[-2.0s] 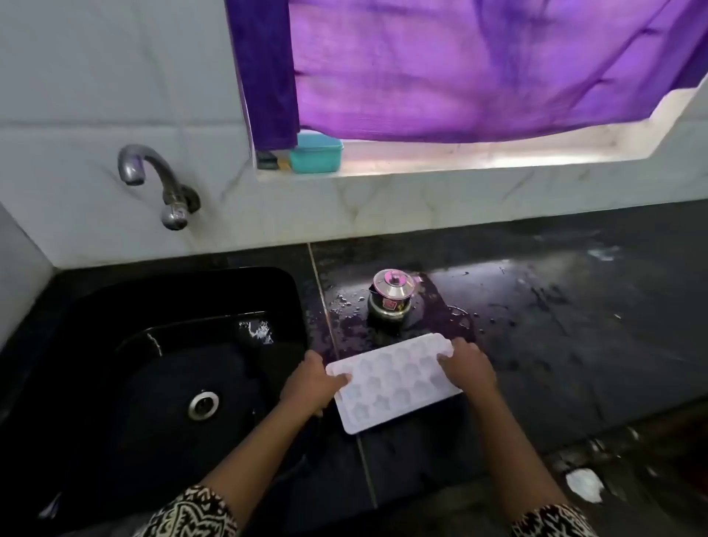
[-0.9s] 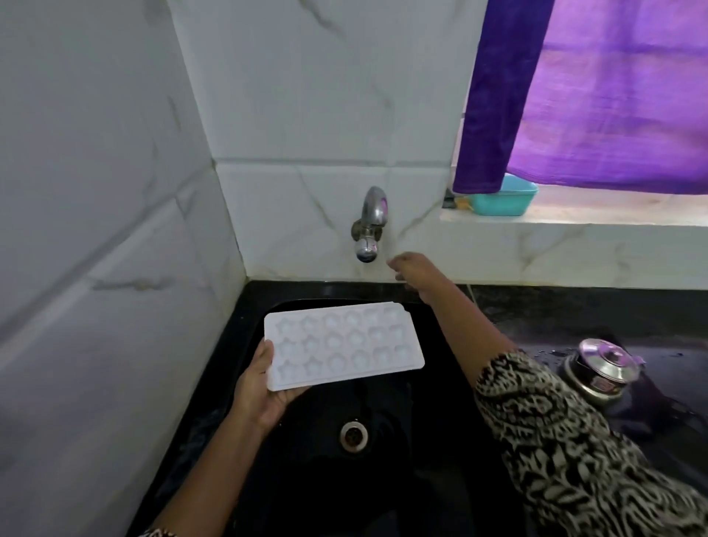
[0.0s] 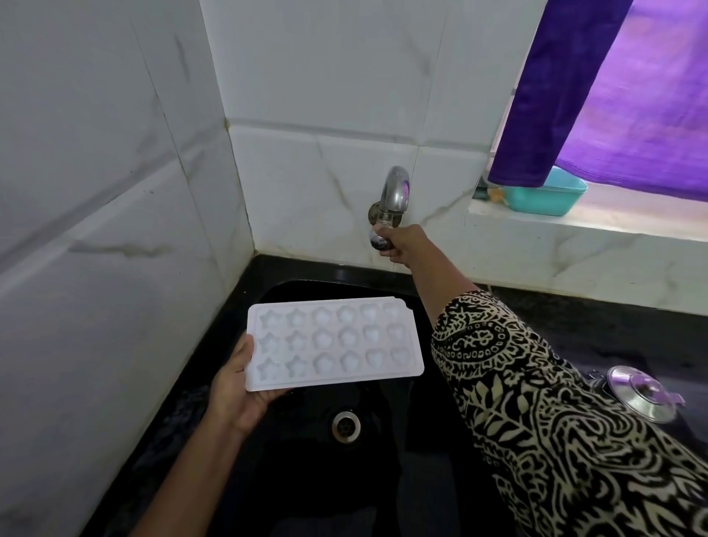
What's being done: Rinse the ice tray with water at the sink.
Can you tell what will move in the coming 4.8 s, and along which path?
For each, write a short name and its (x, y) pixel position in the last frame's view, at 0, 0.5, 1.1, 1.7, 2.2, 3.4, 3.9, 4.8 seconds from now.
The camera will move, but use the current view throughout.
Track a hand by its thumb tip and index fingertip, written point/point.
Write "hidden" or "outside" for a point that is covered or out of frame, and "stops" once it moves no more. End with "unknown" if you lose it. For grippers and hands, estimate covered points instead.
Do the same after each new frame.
white plastic ice tray: (334, 342) (330, 345) (324, 326) (331, 313) (323, 311) (334, 310) (335, 323) (328, 306)
left hand: (252, 335)/(273, 325) (247, 338)/(269, 326) (250, 319)/(279, 314) (262, 307)/(285, 301) (256, 301)/(278, 295) (265, 308)/(289, 298) (261, 317)/(290, 306) (257, 307)/(277, 296)
right hand: (371, 225)/(384, 237) (383, 223)/(396, 238) (407, 275)/(400, 267) (380, 279)/(388, 277) (369, 290)/(376, 277) (368, 285)/(380, 269) (384, 281)/(386, 283) (378, 287)/(383, 281)

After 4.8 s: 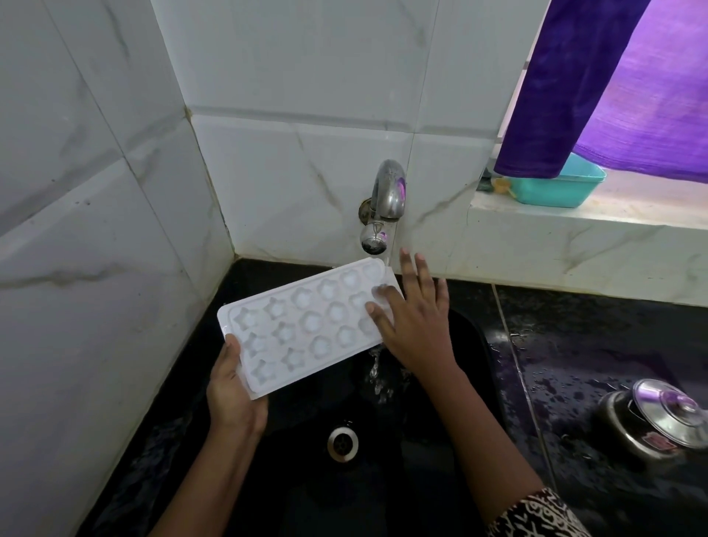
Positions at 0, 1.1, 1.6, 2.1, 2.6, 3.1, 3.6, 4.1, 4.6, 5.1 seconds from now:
left hand: (230, 332)/(255, 316) (233, 335)/(257, 319) (230, 338)/(252, 321) (236, 339)/(266, 318) (233, 319)/(277, 315) (207, 320)/(268, 303) (209, 324)/(269, 305) (213, 322)/(270, 301) (218, 325)/(274, 304) (217, 328)/(273, 310)
right hand: (371, 302)/(377, 292) (372, 301)/(378, 294) (376, 303)/(372, 294) (365, 310)/(369, 286) (400, 302)/(393, 295) (370, 304)/(377, 306) (375, 310)/(377, 309) (366, 314)/(373, 300) (363, 313)/(372, 296) (375, 309)/(381, 302)

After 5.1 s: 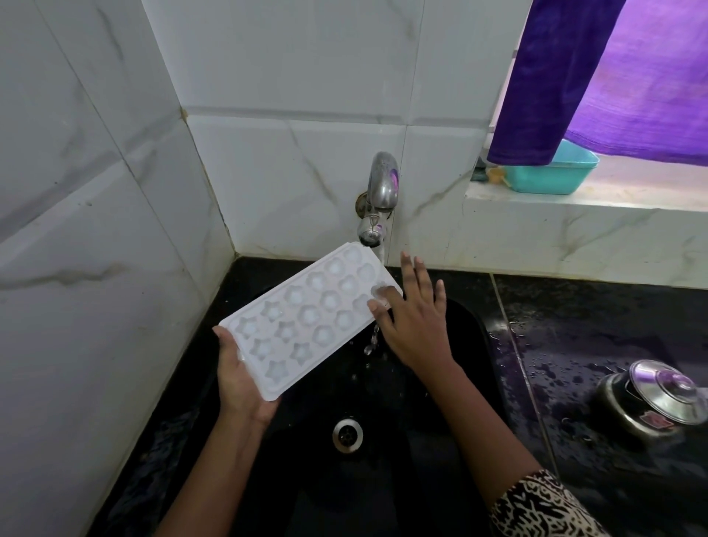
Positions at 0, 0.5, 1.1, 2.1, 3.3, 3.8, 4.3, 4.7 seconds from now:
white plastic ice tray: (313, 318) (335, 328) (346, 322) (350, 323) (351, 323) (346, 320) (348, 312) (338, 315)
left hand: (220, 322)/(274, 303) (245, 322)/(299, 311) (259, 319)/(310, 309) (260, 314)/(313, 303) (263, 312)/(315, 305) (255, 314)/(306, 304) (260, 308)/(311, 296) (251, 313)/(302, 301)
right hand: (374, 300)/(379, 293) (385, 301)/(391, 273) (357, 294)/(366, 279) (374, 283)/(378, 276) (368, 283)/(376, 277) (376, 288)/(376, 269) (373, 290)/(381, 287) (361, 303)/(369, 289)

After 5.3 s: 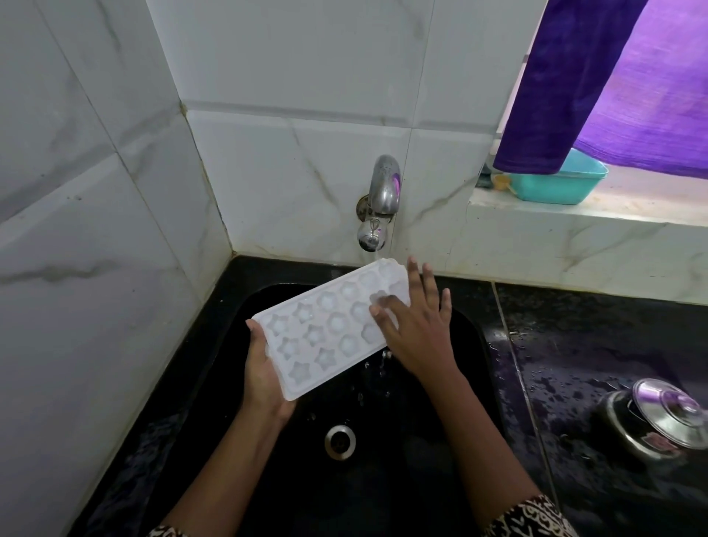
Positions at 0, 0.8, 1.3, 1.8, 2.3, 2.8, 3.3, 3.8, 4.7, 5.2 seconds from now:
white plastic ice tray: (342, 326) (337, 322) (338, 324) (333, 323) (324, 316) (325, 328) (332, 331) (325, 335) (336, 342) (342, 338)
left hand: (252, 317)/(304, 307) (250, 316)/(300, 306) (248, 320)/(301, 309) (242, 323)/(293, 307) (236, 323)/(284, 307) (236, 331)/(288, 316) (244, 333)/(292, 319) (239, 340)/(287, 326) (251, 344)/(299, 331) (258, 338)/(305, 328)
right hand: (373, 307)/(377, 298) (370, 308)/(374, 293) (362, 313)/(370, 295) (401, 302)/(401, 287) (355, 321)/(366, 310) (352, 329)/(364, 318) (365, 328)/(373, 323) (363, 332)/(367, 321) (377, 336)/(378, 335) (367, 351)/(376, 328)

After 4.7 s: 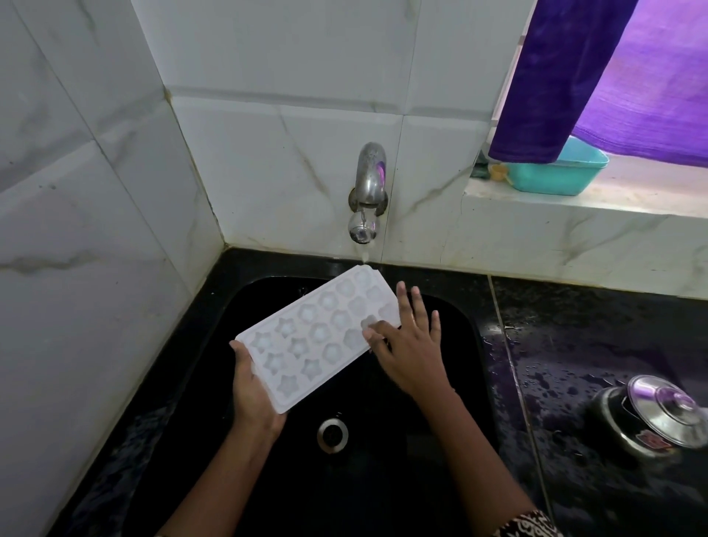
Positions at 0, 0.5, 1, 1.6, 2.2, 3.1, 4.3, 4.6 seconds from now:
white plastic ice tray: (324, 335) (331, 331) (365, 328) (349, 332) (356, 327) (358, 317) (357, 323) (350, 317)
left hand: (237, 337)/(288, 324) (244, 331)/(293, 321) (279, 312)/(330, 311) (263, 315)/(318, 311) (271, 311)/(326, 307) (273, 304)/(327, 301) (273, 308)/(329, 308) (262, 306)/(313, 300)
right hand: (366, 329)/(369, 328) (355, 344)/(366, 321) (365, 309)/(372, 297) (348, 301)/(360, 302) (350, 296)/(362, 296) (344, 296)/(360, 286) (339, 303)/(356, 292) (381, 297)/(387, 285)

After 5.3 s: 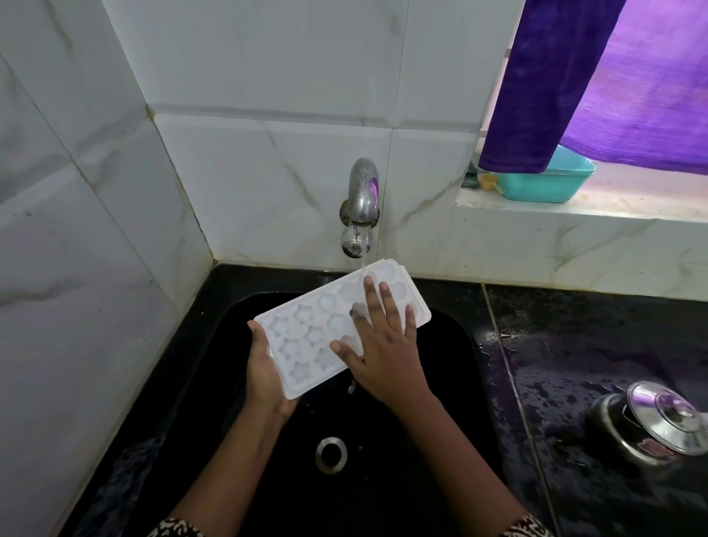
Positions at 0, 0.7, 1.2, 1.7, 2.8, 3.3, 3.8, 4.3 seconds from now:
right hand: (336, 336)/(353, 314) (347, 328)/(358, 316) (339, 326)/(354, 309) (351, 320)/(358, 315) (356, 323)/(360, 321) (376, 327)/(377, 316) (354, 339)/(363, 341) (342, 347)/(357, 331)

